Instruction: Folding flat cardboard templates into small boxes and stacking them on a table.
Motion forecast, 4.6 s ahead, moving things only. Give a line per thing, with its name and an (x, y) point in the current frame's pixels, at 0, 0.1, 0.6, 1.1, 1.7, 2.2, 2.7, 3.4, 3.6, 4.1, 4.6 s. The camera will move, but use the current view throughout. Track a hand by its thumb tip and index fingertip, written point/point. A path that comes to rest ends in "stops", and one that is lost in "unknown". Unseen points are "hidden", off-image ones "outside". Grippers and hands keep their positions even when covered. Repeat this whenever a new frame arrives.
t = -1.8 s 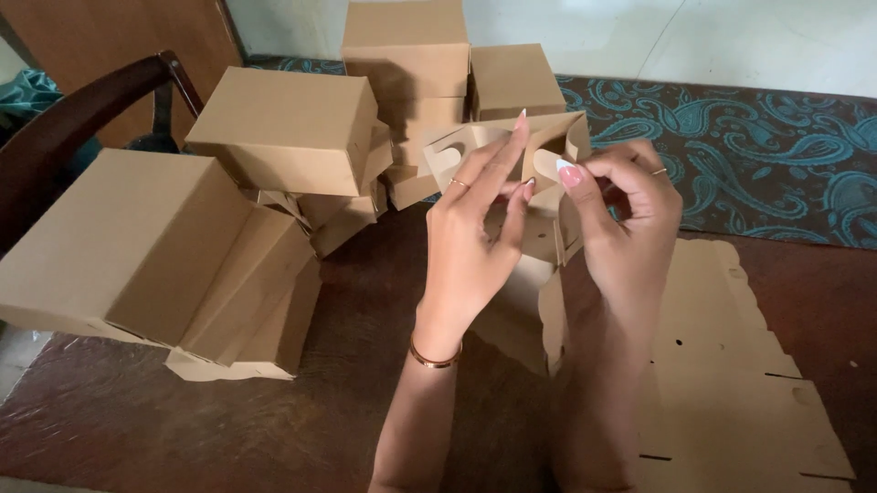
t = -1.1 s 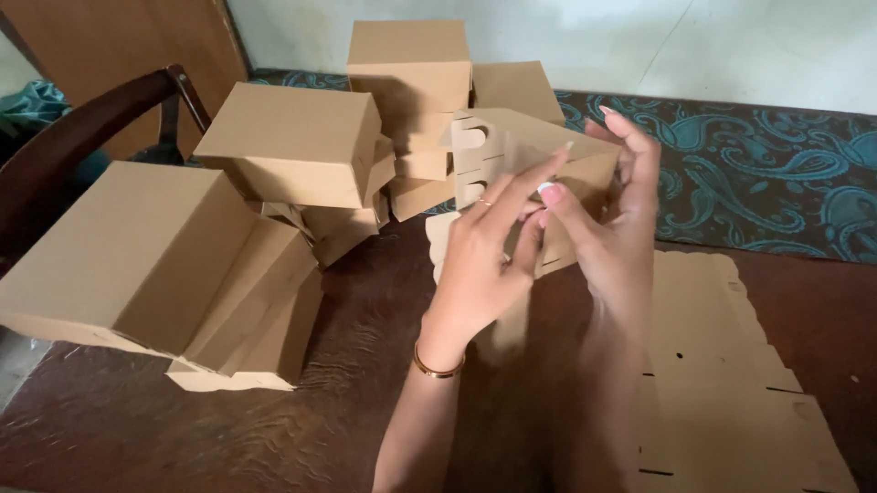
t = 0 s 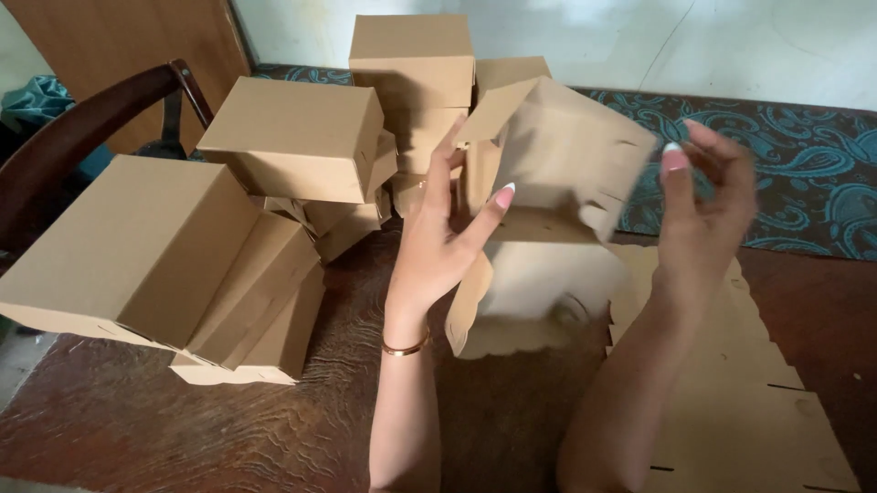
brown cardboard box with scalloped lid: (541, 219) (532, 212) (554, 228) (547, 225) (543, 221) (528, 212) (535, 223) (549, 235) (511, 224) (501, 254) (590, 224)
left hand: (508, 192)/(468, 126) (513, 191)/(461, 114) (547, 265)/(565, 193) (527, 235)/(547, 169) (531, 178)/(531, 168) (522, 179)/(525, 170) (537, 181)/(532, 157) (548, 194)/(493, 113) (439, 161)/(396, 107) (384, 144)/(376, 99) (475, 196)/(464, 126)
right hand: (681, 153)/(686, 135) (674, 156)/(649, 167) (673, 150)/(681, 218) (605, 170)/(591, 172) (559, 175)/(561, 165) (549, 176)/(558, 153) (545, 180)/(562, 151) (556, 221)/(553, 158) (647, 217)/(638, 189) (631, 339)/(598, 240) (711, 243)/(705, 193)

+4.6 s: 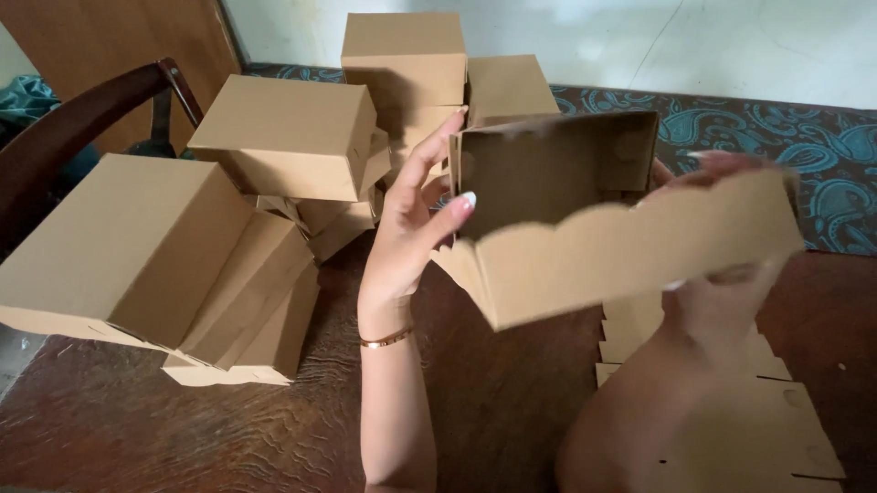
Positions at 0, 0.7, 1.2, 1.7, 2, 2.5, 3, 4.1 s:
brown cardboard box with scalloped lid: (582, 219) (597, 222) (579, 214) (564, 215) (565, 218) (548, 219) stops
left hand: (469, 193)/(458, 124) (487, 225)/(494, 155) (502, 213)/(506, 153) (507, 235)/(482, 177) (502, 241)/(483, 175) (494, 244)/(456, 127) (491, 253)/(458, 142) (486, 259)/(463, 139)
right hand: (700, 236)/(694, 188) (669, 205)/(690, 153) (645, 190)/(673, 149) (649, 205)/(661, 169) (657, 218)/(650, 141) (627, 240)/(656, 188) (625, 244)/(669, 190) (659, 232)/(630, 129)

